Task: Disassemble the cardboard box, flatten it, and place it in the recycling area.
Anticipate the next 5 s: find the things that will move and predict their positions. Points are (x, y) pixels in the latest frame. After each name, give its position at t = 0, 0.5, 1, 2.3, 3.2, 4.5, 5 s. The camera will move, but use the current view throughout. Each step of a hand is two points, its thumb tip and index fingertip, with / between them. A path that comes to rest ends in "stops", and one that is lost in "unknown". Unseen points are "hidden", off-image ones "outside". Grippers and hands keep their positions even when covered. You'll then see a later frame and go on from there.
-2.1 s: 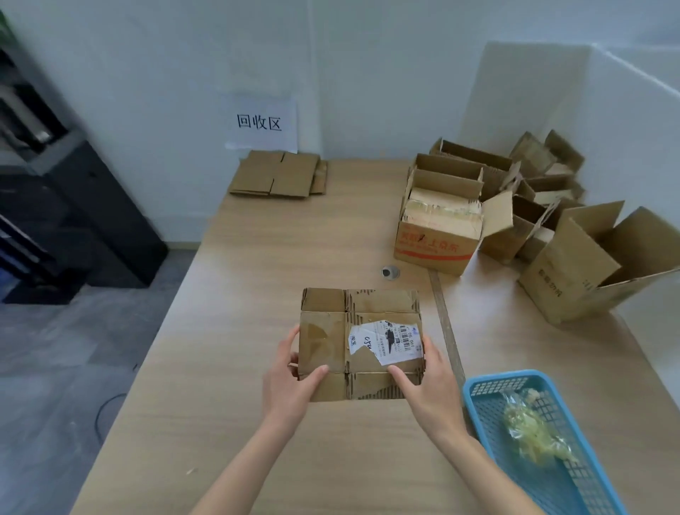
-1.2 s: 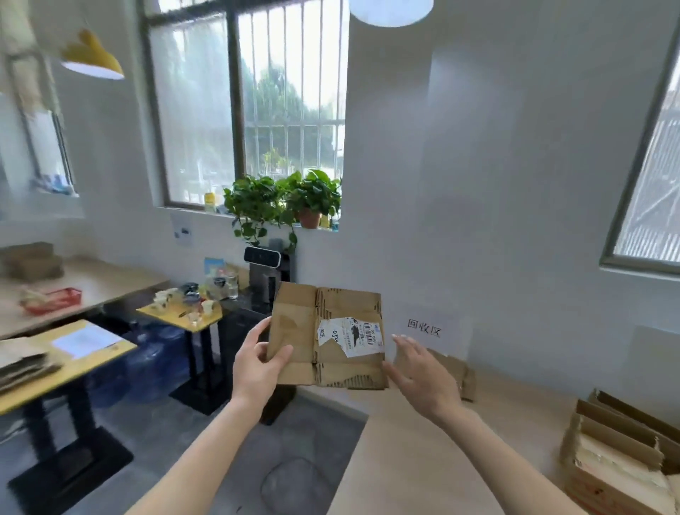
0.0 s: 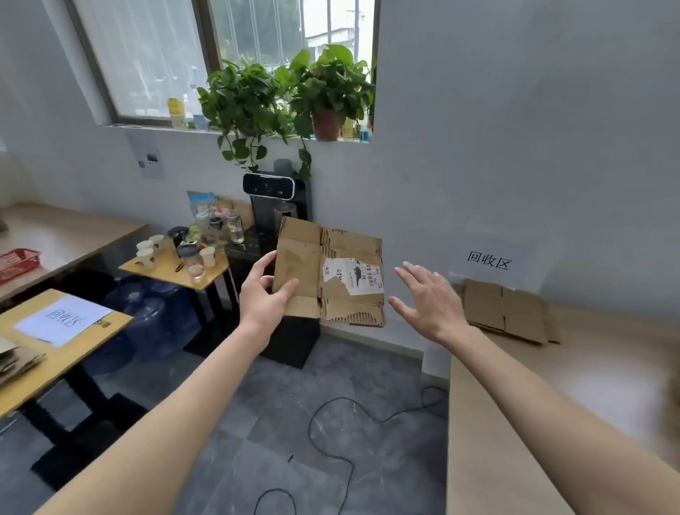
small flattened cardboard box with white label: (328, 273) (441, 240) (492, 242) (495, 305) stops
left hand: (295, 279)/(274, 250) (415, 237)/(405, 214) (469, 234)/(462, 217) (485, 307)/(483, 297) (535, 288)/(543, 269) outside outside
right hand: (390, 297)/(399, 266) (497, 267)/(512, 246) (535, 271)/(555, 260) (507, 315)/(516, 307) (562, 296)/(589, 285) unknown

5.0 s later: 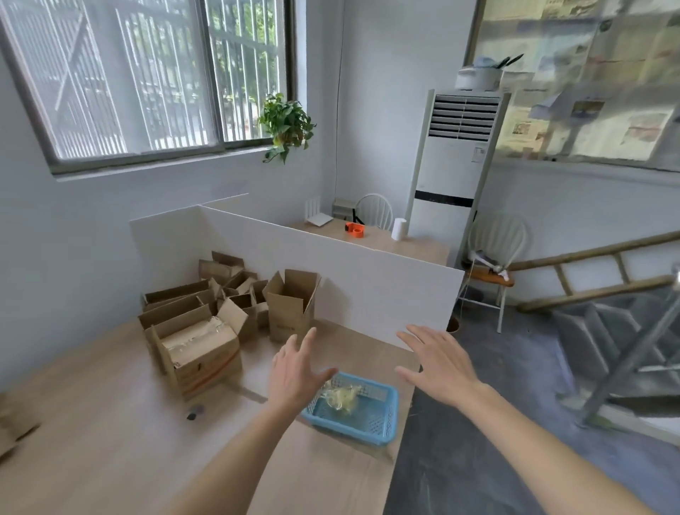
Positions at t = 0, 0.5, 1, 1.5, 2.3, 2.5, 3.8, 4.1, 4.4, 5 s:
brown P&G cardboard box: (291, 306) (291, 306) (291, 306) (290, 302) (284, 318) (279, 331) (279, 471) (281, 474) stops
left hand: (339, 365)/(311, 326) (322, 321)/(297, 300) (306, 318)/(283, 297) (307, 313)/(288, 301) (296, 315)/(260, 302) (296, 326)/(254, 325) (260, 458)/(225, 458) (302, 444)/(255, 441) (302, 445)/(253, 440) (304, 445)/(254, 433)
right hand: (394, 363)/(398, 326) (354, 315)/(354, 296) (322, 316)/(320, 303) (319, 318)/(316, 308) (309, 319)/(302, 309) (306, 331)/(298, 319) (281, 437)/(278, 433) (302, 442)/(295, 433) (312, 451)/(305, 436) (317, 442)/(321, 441)

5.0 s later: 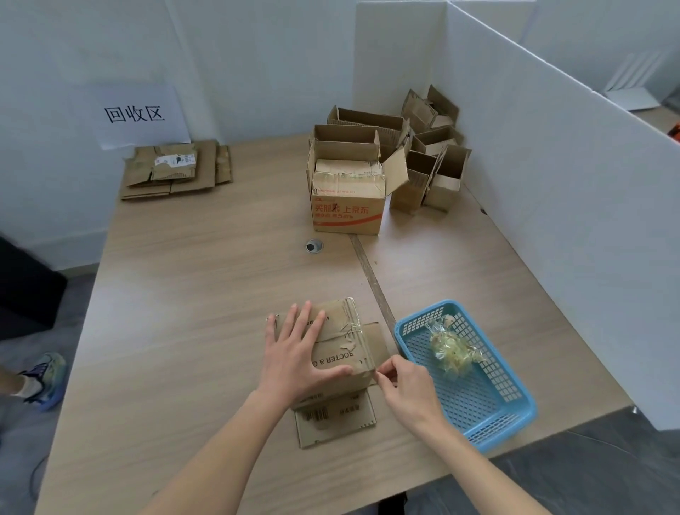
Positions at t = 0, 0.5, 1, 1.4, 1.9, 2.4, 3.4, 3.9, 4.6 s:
brown P&G cardboard box: (327, 366) (327, 366) (333, 366) (333, 363) (325, 351) (326, 357) (340, 366) (336, 355) (314, 358)
strip of clear packing tape: (351, 331) (351, 331) (360, 337) (360, 324) (359, 323) (356, 327) (346, 319) (378, 282) (382, 321)
left hand: (351, 367)/(320, 308) (350, 368)/(321, 308) (354, 378)/(336, 313) (356, 381)/(335, 312) (325, 340)/(313, 328) (348, 361)/(316, 315) (358, 377)/(341, 326) (328, 366)/(335, 318) (366, 377)/(331, 309)
right hand: (373, 373)/(377, 377) (383, 372)/(385, 377) (366, 332)/(360, 321) (361, 323)/(362, 321) (369, 316)/(369, 321) (366, 323)/(371, 328) (352, 329)/(342, 309) (374, 284)/(373, 290) (386, 322)/(373, 323)

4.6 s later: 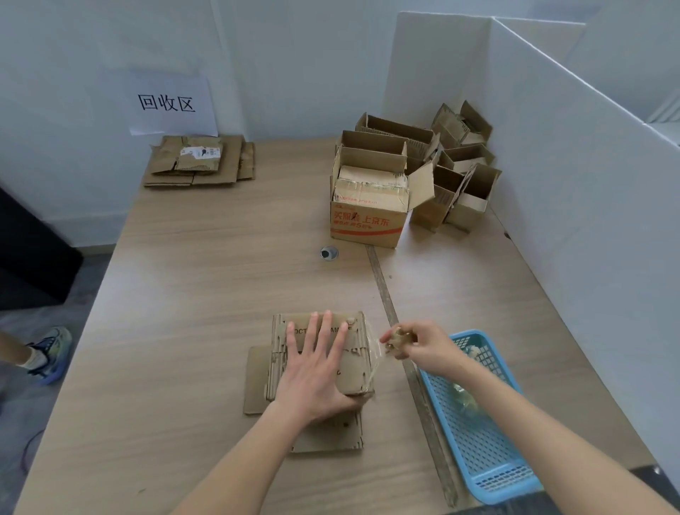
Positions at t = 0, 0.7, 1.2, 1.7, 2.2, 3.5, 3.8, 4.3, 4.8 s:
strip of clear packing tape: (394, 343) (393, 350) (415, 338) (437, 326) (465, 380) (482, 384) (470, 387) (458, 368) (459, 362)
blue plastic basket: (480, 417) (480, 417) (480, 417) (480, 417) (480, 417) (517, 417) (499, 429) (483, 426) (487, 412)
crumpled wad of yellowish tape: (465, 395) (465, 395) (465, 395) (465, 395) (465, 395) (491, 408) (476, 415) (462, 398) (464, 387)
left hand: (371, 401)/(341, 323) (347, 396)/(343, 320) (346, 402)/(341, 321) stops
right hand: (398, 344)/(384, 343) (363, 406)/(352, 381) (359, 396)/(360, 387) (426, 332)/(422, 323) (472, 397)/(465, 383) (485, 422)/(464, 366) (457, 401)/(459, 359) (452, 368)/(463, 335) (457, 368)/(462, 353)

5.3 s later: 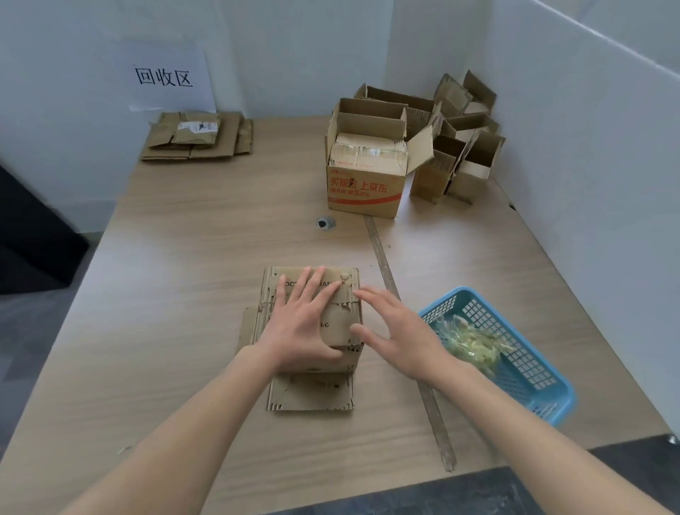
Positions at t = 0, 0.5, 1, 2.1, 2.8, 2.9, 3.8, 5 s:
brown P&G cardboard box: (312, 331) (306, 328) (300, 324) (300, 217) (304, 307) (299, 314) (293, 319) (158, 225)
left hand: (345, 354)/(338, 278) (286, 290)/(278, 275) (300, 319)/(272, 263) (234, 227)/(247, 191) (269, 414)/(291, 368) (285, 389)/(289, 349) (288, 336)/(282, 309) (114, 275)/(41, 243)
right hand: (353, 327)/(354, 289) (351, 339)/(342, 316) (300, 326)/(349, 263) (374, 120)/(363, 171) (373, 331)/(381, 313) (365, 336)/(367, 318) (323, 319)/(329, 291) (235, 235)/(270, 192)

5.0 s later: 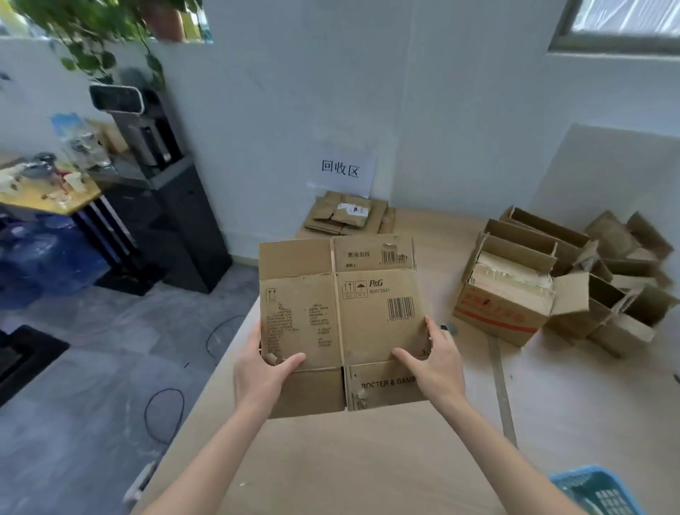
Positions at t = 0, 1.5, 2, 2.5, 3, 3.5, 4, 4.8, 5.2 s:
brown P&G cardboard box: (341, 324) (140, 161) (235, 160) (291, 183) (336, 216) (345, 231) (343, 220) (345, 211) (345, 211)
left hand: (304, 355)/(268, 317) (54, 157)/(23, 122) (168, 140)/(163, 121) (237, 159)/(240, 148) (300, 190)/(304, 183) (318, 209)/(316, 205) (319, 195)/(318, 185) (288, 143)/(309, 112) (303, 195)/(346, 142)
right hand: (394, 349)/(428, 316) (142, 162)/(183, 146) (228, 158)/(265, 148) (282, 176)/(316, 172) (344, 208)/(366, 208) (359, 223)/(379, 221) (356, 212)/(377, 208) (306, 158)/(343, 141) (328, 246)/(397, 231)

